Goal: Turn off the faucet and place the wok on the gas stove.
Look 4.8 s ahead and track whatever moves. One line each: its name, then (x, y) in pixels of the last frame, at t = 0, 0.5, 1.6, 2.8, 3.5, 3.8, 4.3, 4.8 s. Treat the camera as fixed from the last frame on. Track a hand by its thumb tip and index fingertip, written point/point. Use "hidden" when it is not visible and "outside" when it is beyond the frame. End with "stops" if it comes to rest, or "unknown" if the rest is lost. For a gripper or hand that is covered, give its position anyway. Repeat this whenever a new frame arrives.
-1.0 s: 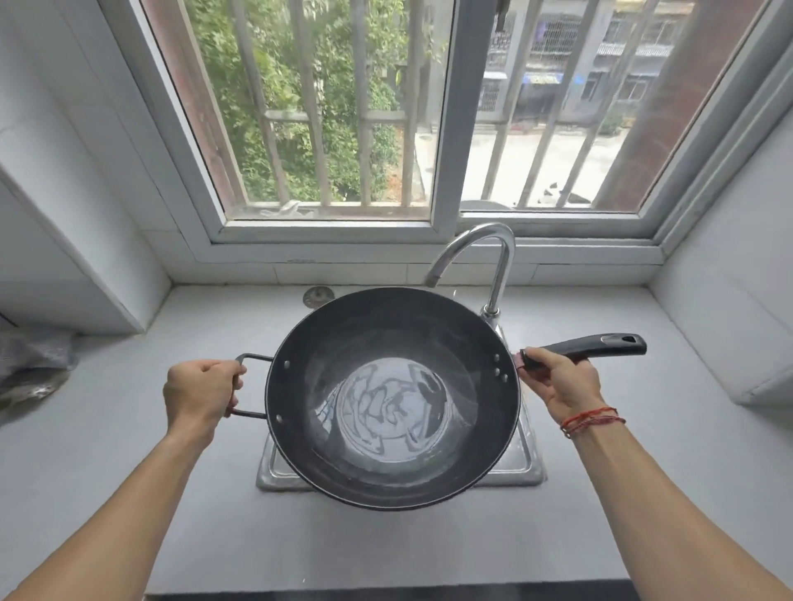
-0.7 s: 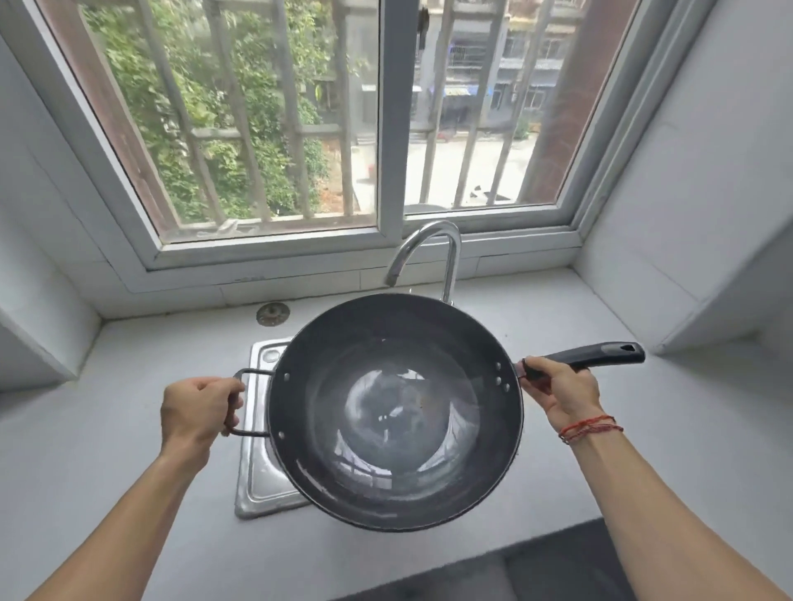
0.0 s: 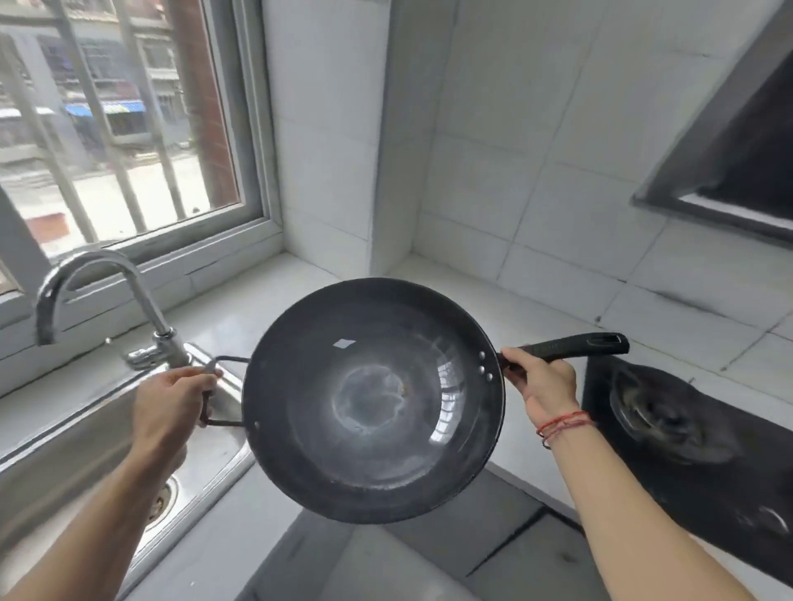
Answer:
black wok with long handle: (373, 400) (618, 440) outside outside outside outside outside outside
left hand: (217, 382)/(226, 372) (475, 347)/(482, 345) outside outside outside outside outside outside
right hand: (502, 353)/(513, 353) outside unknown

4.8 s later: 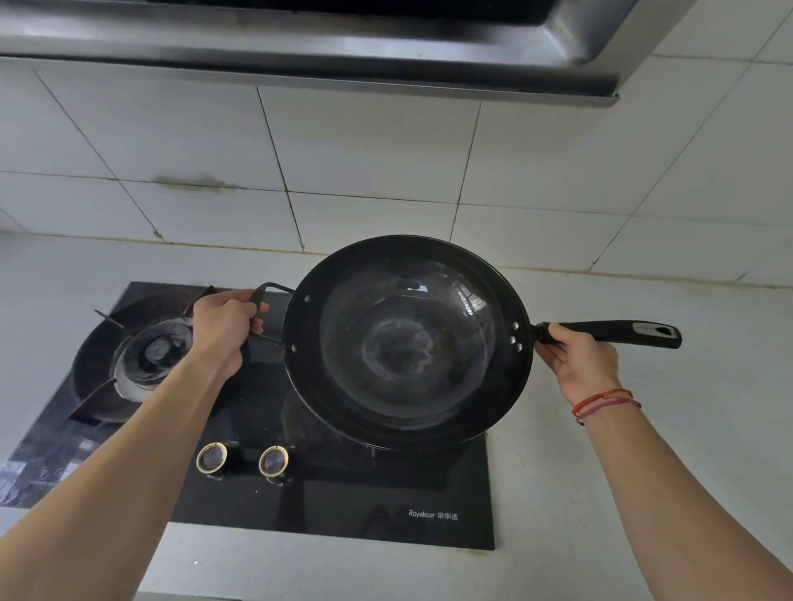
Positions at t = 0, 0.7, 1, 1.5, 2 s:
black wok with long handle: (408, 343) (405, 345) (393, 351) stops
left hand: (247, 312)/(258, 296) (248, 317)/(255, 321) (236, 317)/(242, 319) (237, 322)/(242, 324) (233, 322)/(243, 327)
right hand: (546, 328)/(548, 325) (545, 327)/(548, 327) (535, 338)/(538, 340) (531, 331)/(535, 335) (531, 335)/(532, 349)

